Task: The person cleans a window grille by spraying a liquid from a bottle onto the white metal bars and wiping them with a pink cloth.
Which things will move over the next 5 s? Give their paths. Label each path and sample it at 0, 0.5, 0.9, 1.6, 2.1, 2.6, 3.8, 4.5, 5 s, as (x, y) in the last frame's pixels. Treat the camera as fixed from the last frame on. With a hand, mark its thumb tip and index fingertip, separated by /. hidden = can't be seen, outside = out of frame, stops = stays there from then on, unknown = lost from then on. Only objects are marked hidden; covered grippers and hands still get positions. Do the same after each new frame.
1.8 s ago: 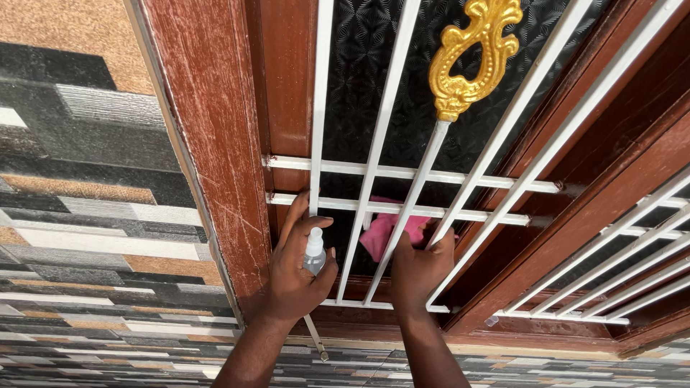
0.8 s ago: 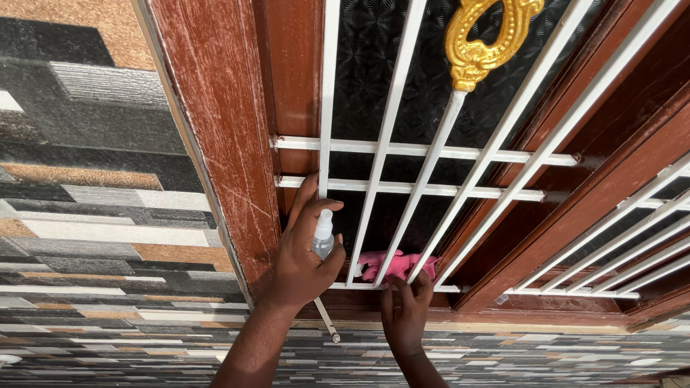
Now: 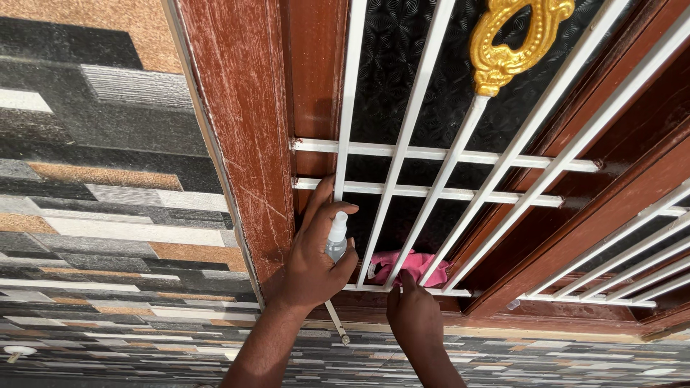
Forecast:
pink cloth: (409, 268) (410, 265) (400, 217) (379, 268) (409, 236) (388, 208) (396, 274) (379, 238) (364, 226)
left hand: (349, 241)/(354, 207) (349, 242)/(353, 210) (350, 243)/(353, 211) (351, 244)/(353, 212) (348, 247)/(353, 214) (345, 245)/(353, 214) (340, 249)/(345, 220) stops
right hand: (393, 289)/(403, 275) (377, 289)/(412, 263) (400, 243)/(428, 205) (384, 262)/(376, 255) (395, 268)/(434, 239) (415, 229)/(407, 203) (395, 297)/(416, 279) (387, 255)/(386, 231) (414, 218)/(372, 206)

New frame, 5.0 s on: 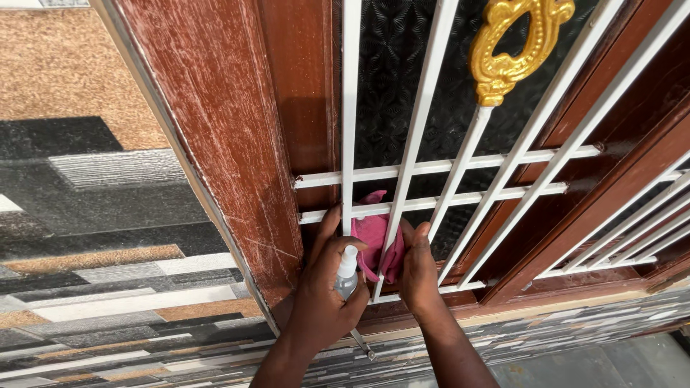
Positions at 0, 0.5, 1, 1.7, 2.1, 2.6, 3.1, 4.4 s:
pink cloth: (376, 241) (371, 276) (371, 286) (383, 285) (394, 308) (467, 305) (441, 240) (417, 273)
right hand: (427, 225)/(379, 218) (397, 240)/(361, 257) (393, 267)/(365, 279) (389, 309)/(390, 288) (402, 322)/(399, 321) (488, 317)/(481, 301) (437, 271)/(440, 230) (380, 303)/(412, 281)

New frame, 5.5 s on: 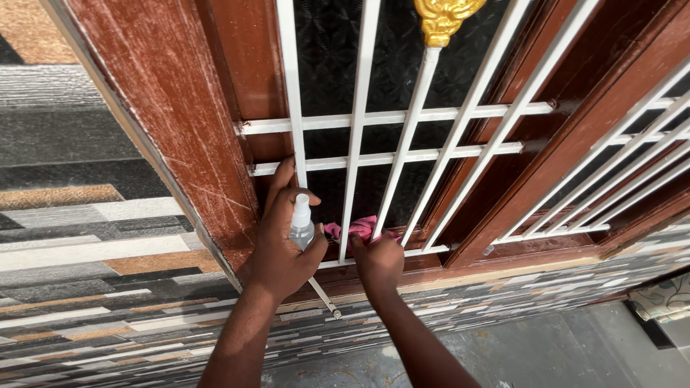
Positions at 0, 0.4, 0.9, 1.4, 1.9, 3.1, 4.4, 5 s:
pink cloth: (361, 230) (382, 234) (405, 245) (449, 207) (430, 199) (402, 199) (407, 225) (418, 229)
right hand: (353, 239)/(366, 254) (358, 244)/(379, 243) (426, 251)/(413, 251) (409, 211)/(429, 198) (395, 195)/(406, 212) (443, 190)/(414, 188) (394, 248)/(402, 241) (412, 242)/(415, 244)

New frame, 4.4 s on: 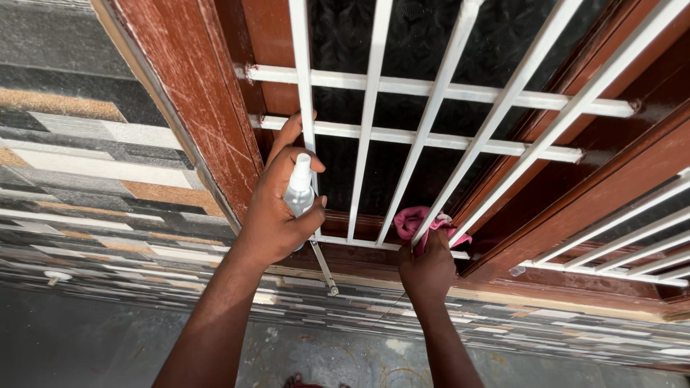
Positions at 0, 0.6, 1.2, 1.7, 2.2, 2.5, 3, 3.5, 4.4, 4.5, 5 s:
small clear spray bottle: (299, 196) (299, 196) (288, 202) (293, 199) (296, 205) (297, 204) (293, 205) (293, 206) (287, 203) (283, 203) (252, 217)
pink cloth: (427, 225) (438, 232) (396, 230) (379, 226) (348, 264) (343, 259) (344, 261) (358, 256) (357, 249) (357, 246) (331, 227)
left hand: (316, 205)/(320, 173) (318, 201)/(320, 170) (305, 205)/(308, 176) (307, 204)/(303, 170) (312, 210)/(308, 173) (309, 213)/(309, 176) (305, 211)/(307, 176) (310, 212)/(307, 175) (304, 209)/(302, 171) (301, 208)/(298, 170) (274, 227)/(272, 173)
right hand: (405, 245)/(417, 241) (427, 245)/(431, 248) (366, 241)/(389, 228) (368, 235)/(377, 226) (342, 275)/(355, 267) (342, 259)/(352, 252) (335, 256)/(341, 249) (309, 259)/(317, 243) (316, 251)/(316, 245) (320, 253)/(318, 251) (330, 237)/(330, 223)

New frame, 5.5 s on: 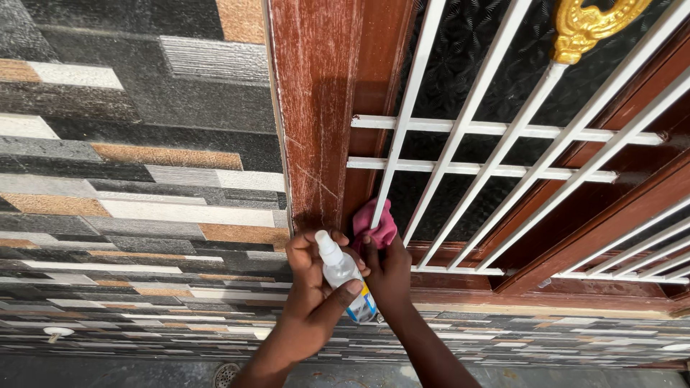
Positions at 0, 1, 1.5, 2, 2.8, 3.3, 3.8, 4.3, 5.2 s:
small clear spray bottle: (345, 278) (363, 248) (362, 245) (368, 257) (355, 286) (345, 296) (314, 299) (312, 287) (308, 296)
pink cloth: (374, 224) (378, 327) (383, 329) (384, 328) (384, 327) (385, 320) (368, 193) (362, 229) (343, 247)
left hand: (358, 284)/(328, 238) (370, 239)/(358, 216) (371, 234)/(354, 212) (373, 249)/(362, 226) (363, 279)/(351, 262) (354, 290)/(342, 270) (327, 286)/(306, 272) (327, 278)/(307, 259) (324, 288)/(306, 265)
right hand: (365, 235)/(371, 227) (376, 341)/(381, 333) (384, 339)/(390, 338) (384, 340)/(391, 340) (383, 340)/(393, 346) (382, 332)/(392, 342) (327, 213)/(336, 194) (328, 248)/(342, 257) (338, 262)/(346, 260)

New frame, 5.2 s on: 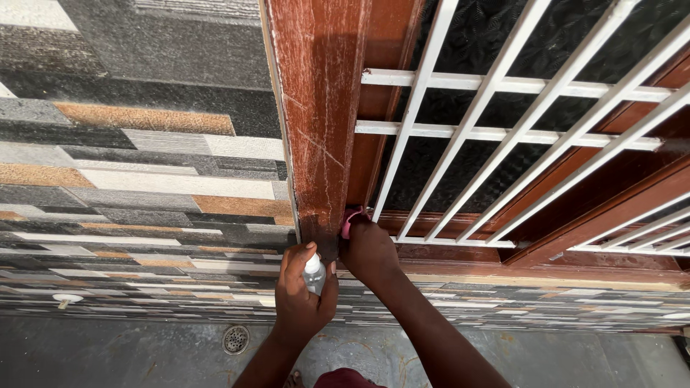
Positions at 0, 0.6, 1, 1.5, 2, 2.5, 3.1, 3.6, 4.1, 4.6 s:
small clear spray bottle: (314, 276) (300, 266) (300, 262) (302, 266) (279, 250) (260, 227) (255, 230) (258, 227) stops
pink cloth: (349, 223) (365, 166) (361, 215) (354, 215) (344, 209) (340, 215) (341, 136) (346, 201) (339, 240) (344, 187)
left hand: (331, 267)/(312, 243) (321, 256)/(293, 236) (321, 255)/(293, 232) (323, 259)/(298, 236) (302, 240)/(270, 219) (293, 217)/(230, 189) (278, 217)/(224, 192) (283, 217)/(232, 192) (282, 219)/(231, 199) (286, 222)/(238, 203)
right hand: (344, 239)/(353, 236) (323, 167)/(351, 154) (345, 235)/(344, 226) (340, 238)/(352, 231) (325, 228)/(337, 219) (304, 232)/(314, 222) (299, 144)/(342, 122) (303, 213)/(332, 200) (322, 253)/(348, 230) (318, 184)/(364, 166)

